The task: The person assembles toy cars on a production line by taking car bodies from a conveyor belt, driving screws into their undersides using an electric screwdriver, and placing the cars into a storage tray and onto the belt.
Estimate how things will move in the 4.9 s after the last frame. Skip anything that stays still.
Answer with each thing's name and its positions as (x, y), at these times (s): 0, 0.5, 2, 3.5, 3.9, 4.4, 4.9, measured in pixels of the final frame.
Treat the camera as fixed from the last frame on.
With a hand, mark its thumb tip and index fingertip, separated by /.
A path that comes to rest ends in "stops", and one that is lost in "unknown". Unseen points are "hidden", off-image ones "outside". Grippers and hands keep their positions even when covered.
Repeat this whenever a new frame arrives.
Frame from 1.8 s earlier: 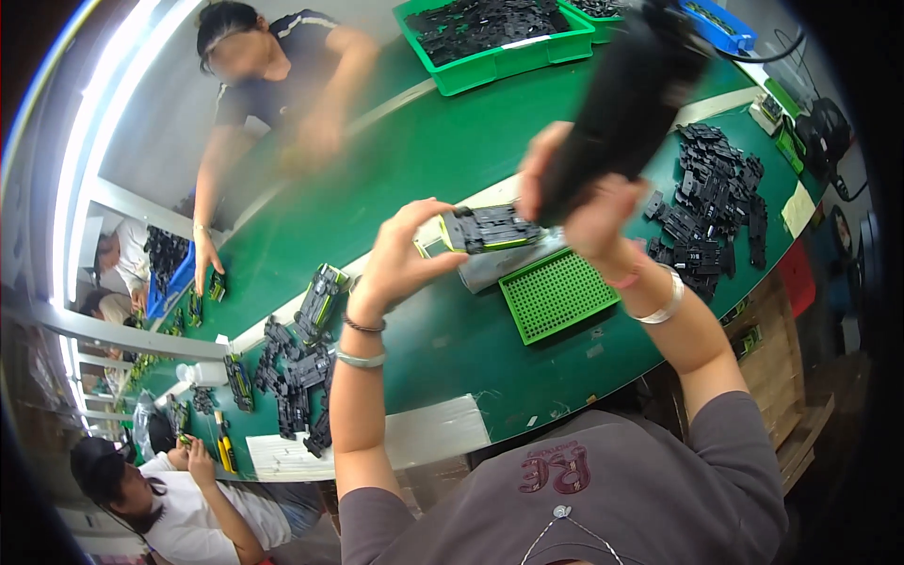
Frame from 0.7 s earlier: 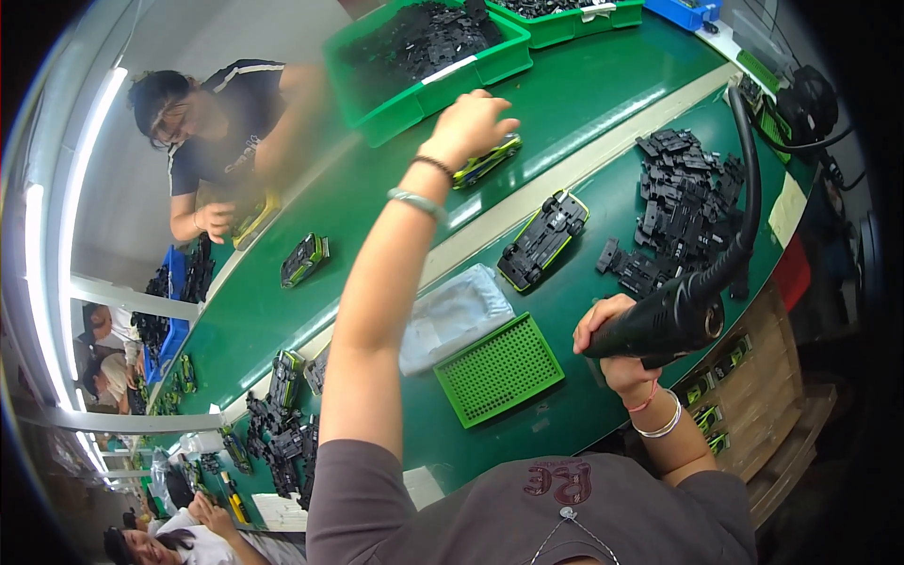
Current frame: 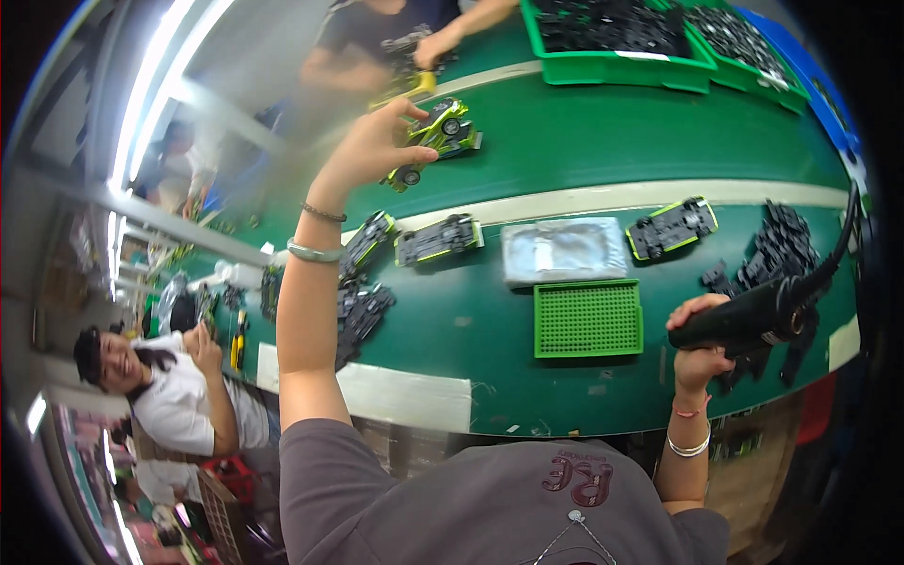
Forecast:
black electric screwdriver: (737, 318) (746, 298) (698, 268) (670, 349) stops
lime green toy car: (427, 144) (321, 247) (304, 428) (514, 407) (513, 349) (319, 201) (397, 146)
left hand: (433, 158)/(421, 122) (328, 261)/(310, 227) (295, 419)/(291, 407) (515, 422)/(501, 381) (507, 377)/(503, 322) (322, 209)/(315, 186) (402, 129)/(397, 117)
right hand: (730, 373)/(695, 304) (755, 341)/(711, 276) (693, 285)/(698, 274) (523, 413)/(526, 371) (533, 347)/(521, 314) (598, 393)/(597, 381) (613, 397)/(615, 387)

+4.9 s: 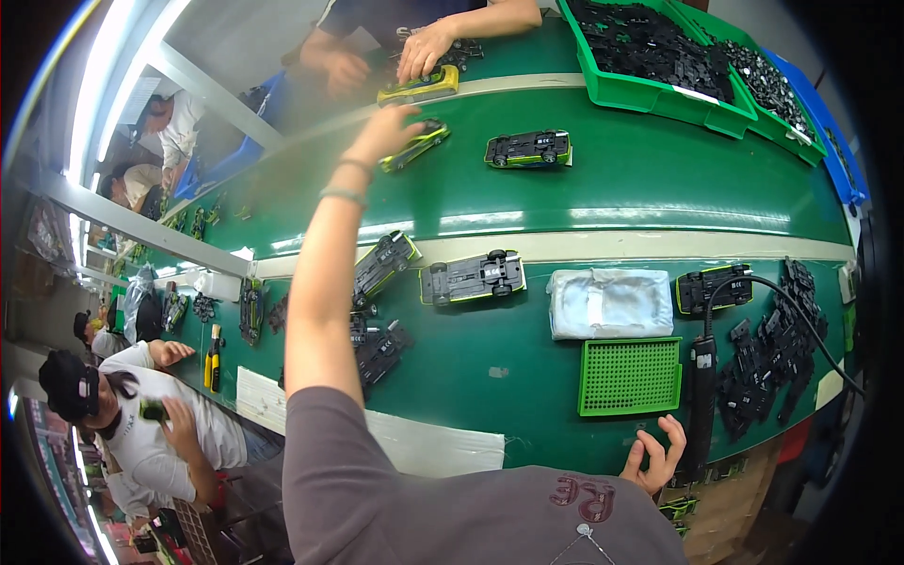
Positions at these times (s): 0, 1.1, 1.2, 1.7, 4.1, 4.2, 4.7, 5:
lime green toy car: (414, 145) (240, 280) (237, 284) (416, 381) (299, 312) (334, 252) (343, 207) (457, 164)
left hand: (423, 128)/(416, 112) (236, 288)/(229, 271) (233, 292)/(227, 274) (364, 411)/(397, 369) (277, 330)/(299, 291) (310, 266)/(316, 227) (334, 216)/(341, 186) (453, 152)/(453, 123)
right hand: (639, 443)/(641, 434) (651, 433)/(651, 424) (651, 433)/(651, 424) (612, 488)/(642, 404) (509, 542)/(492, 504) (523, 500)/(522, 476) (622, 450)/(628, 444) (618, 452)/(625, 447)

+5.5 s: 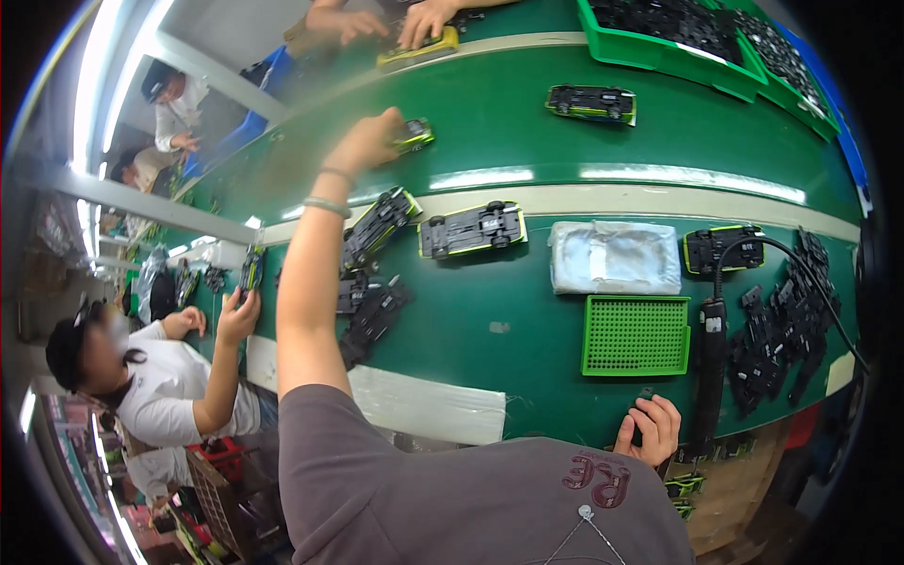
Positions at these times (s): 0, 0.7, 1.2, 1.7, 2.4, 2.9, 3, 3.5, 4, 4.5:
black electric screwdriver: (709, 370) (709, 370) (709, 370) (709, 370) (709, 370) (709, 370) (709, 370) (712, 357) (782, 383) (790, 390)
lime green toy car: (404, 138) (462, 133) (534, 117) (328, 154) (306, 470) hidden hidden hidden hidden hidden
lime green toy car: (590, 105) (590, 105) (590, 105) (590, 105) (590, 105) (590, 105) (590, 105) (628, 108) (598, 107) (627, 222)
left hand: (392, 158)/(396, 126) (460, 101)/(458, 80) (536, 127)/(532, 101) (318, 163)/(320, 142) (291, 458)/(288, 470) (278, 445)/(276, 446) (236, 408)/(233, 406) (616, 123)/(628, 93) (582, 127)/(584, 98) (608, 248)/(626, 202)
right hand: (629, 417)/(634, 412) (633, 416)/(636, 411) (633, 416)/(637, 411) (634, 416)/(638, 411) (671, 391)/(667, 381) (723, 360)/(745, 336) (723, 355)/(752, 330) (698, 373)/(730, 348) (719, 387)/(780, 373) (755, 403)/(756, 353)

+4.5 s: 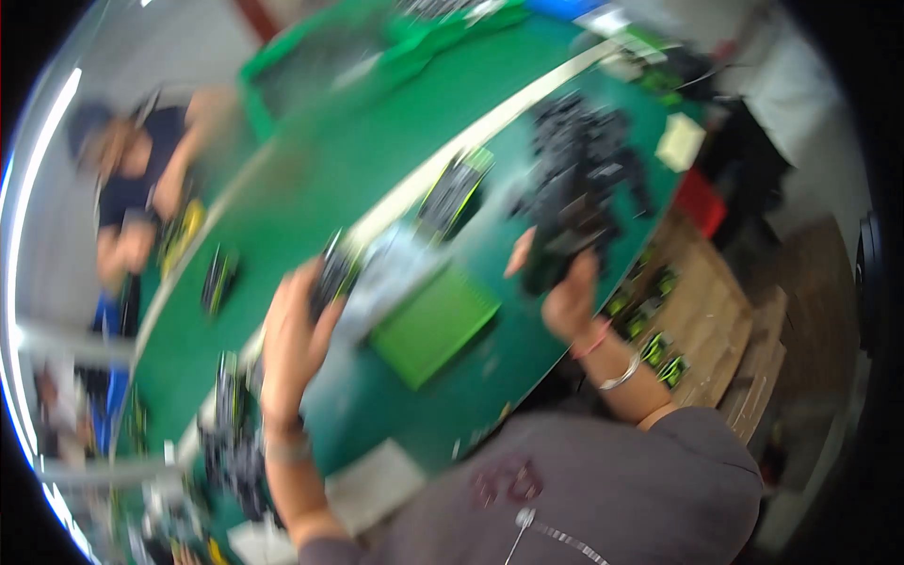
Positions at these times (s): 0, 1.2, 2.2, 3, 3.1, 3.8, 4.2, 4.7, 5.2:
black electric screwdriver: (568, 226) (535, 299) (462, 324) (355, 190) (354, 190) (335, 215) (333, 220) (378, 285) (477, 314)
lime green toy car: (332, 275) (366, 285) stops
left hand: (338, 303)/(320, 264) (377, 306)/(370, 273) stops
right hand: (562, 268)/(530, 238) (658, 324)/(505, 260) (564, 356)/(441, 317) (435, 180)/(359, 201) (433, 181)/(360, 201) (398, 201)/(356, 220) (399, 192)/(351, 223) (571, 255)/(395, 258) (587, 343)/(454, 310)

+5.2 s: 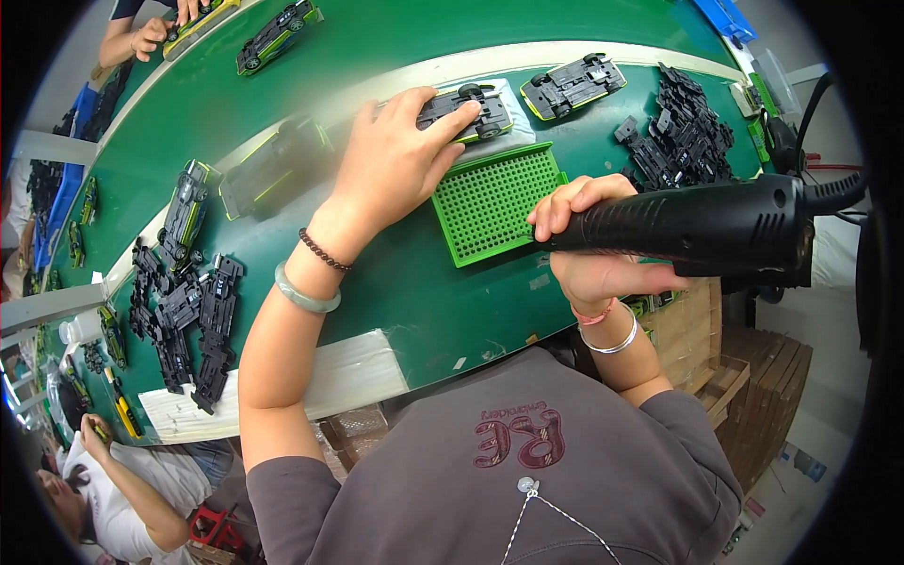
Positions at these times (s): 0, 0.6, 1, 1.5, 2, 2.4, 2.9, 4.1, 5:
black electric screwdriver: (685, 229) (677, 197) outside outside (687, 214) (675, 216) (667, 216) outside (673, 20)
lime green toy car: (450, 118) (448, 119) (415, 132) (412, 141) (437, 123) (440, 125) (441, 125) (415, 144) (437, 126)
right hand: (689, 316)/(585, 201) (697, 294)/(569, 188) (611, 48)/(385, 39) (505, 57)/(363, 71) (702, 303)/(583, 195) (688, 307)/(573, 192) (668, 312)/(553, 193) (508, 62)/(371, 70) (719, 114)/(531, 33)

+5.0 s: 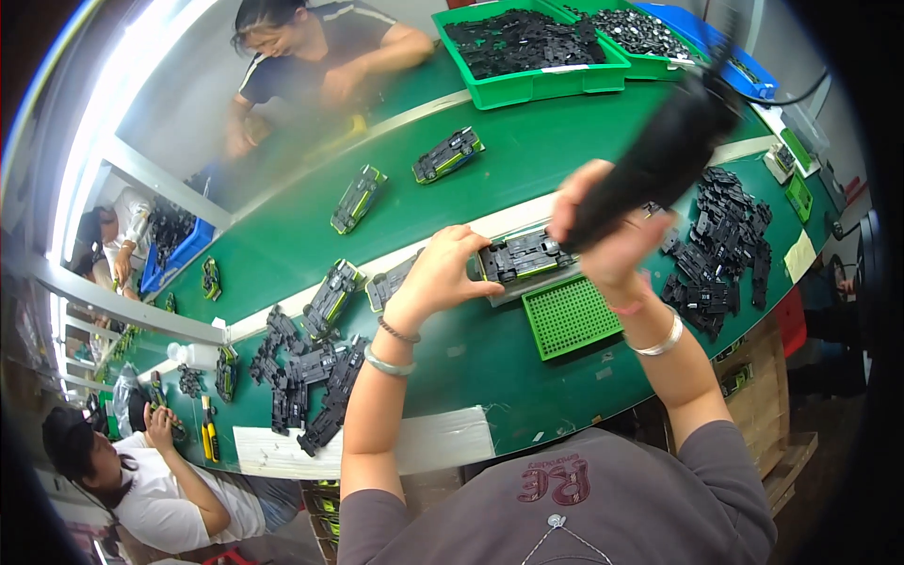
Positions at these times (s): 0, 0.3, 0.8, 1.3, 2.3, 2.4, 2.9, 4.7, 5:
black electric screwdriver: (653, 162) (709, 280) (708, 283) (708, 297) (703, 249) (708, 251) (721, 286) (718, 298) (715, 301)
lime green toy car: (525, 257) (420, 170) (469, 193) (626, 154) (303, 532) (349, 521) hidden hidden hidden
lime green toy car: (448, 155) (448, 155) (448, 155) (448, 155) (448, 155) (448, 155) (448, 155) (539, 251) (545, 248)
left hand: (498, 290)/(489, 247) (393, 147)/(389, 123) (489, 184)/(478, 164) (628, 168)/(627, 147) (293, 525)/(299, 530) (333, 508)/(342, 514) (320, 497)/(321, 498) (523, 283)/(524, 248) (536, 282)/(549, 245)
right hand: (685, 222)/(574, 194) (720, 328)/(663, 277) (712, 324)/(656, 280) (709, 339)/(656, 287) (721, 281)/(662, 241) (729, 284)/(671, 243) (723, 323)/(674, 271) (713, 345)/(660, 287) (710, 346)/(659, 288)

